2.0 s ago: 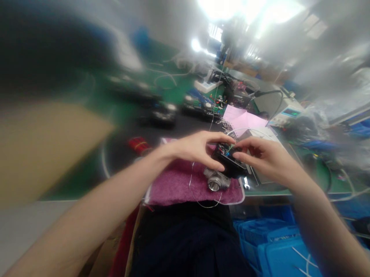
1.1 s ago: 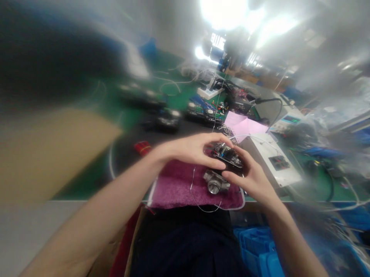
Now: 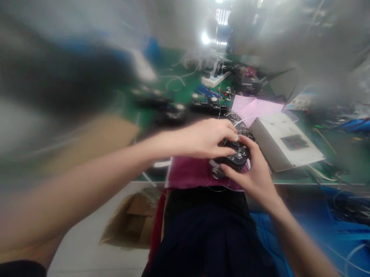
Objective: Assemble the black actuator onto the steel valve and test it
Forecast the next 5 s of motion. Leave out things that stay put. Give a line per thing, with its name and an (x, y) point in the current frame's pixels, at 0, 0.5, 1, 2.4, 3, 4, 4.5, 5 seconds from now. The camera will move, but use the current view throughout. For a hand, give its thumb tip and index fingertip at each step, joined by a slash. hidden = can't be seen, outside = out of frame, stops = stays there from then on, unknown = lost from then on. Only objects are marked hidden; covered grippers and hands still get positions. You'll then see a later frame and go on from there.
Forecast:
black actuator with steel valve: (230, 158) (229, 158) (229, 159) (225, 153) (224, 148) stops
left hand: (232, 151)/(235, 147) (233, 150)/(232, 148) (234, 153)/(231, 150) (232, 137)/(227, 137) (228, 131)/(224, 136) (226, 134)/(226, 133) stops
right hand: (223, 167)/(238, 137) (222, 165)/(236, 135) (223, 165)/(236, 136) (284, 120)/(283, 119) (283, 121)/(284, 121) (285, 120)/(285, 120) stops

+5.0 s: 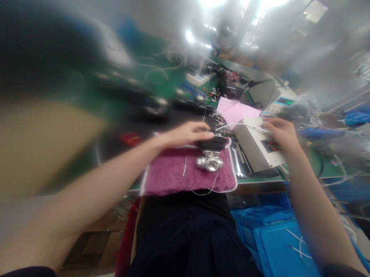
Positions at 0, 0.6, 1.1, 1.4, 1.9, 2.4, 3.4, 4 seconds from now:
black actuator with steel valve: (212, 148) (213, 149) (213, 149) (213, 149) (213, 149) (212, 149) (213, 148) (219, 157)
left hand: (213, 136)/(212, 135) (212, 136)/(208, 131) (212, 136)/(209, 132) (213, 136)/(210, 132) (212, 136)/(210, 132) (212, 136)/(210, 133) (212, 141)/(211, 128) (217, 174)/(234, 138)

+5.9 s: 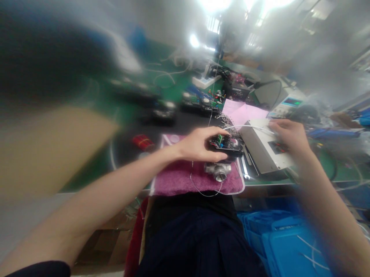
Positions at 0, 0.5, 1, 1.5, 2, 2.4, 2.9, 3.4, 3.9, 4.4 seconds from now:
left hand: (224, 159)/(230, 137) (222, 143)/(223, 135) (220, 143)/(223, 136) (220, 143)/(223, 136) stops

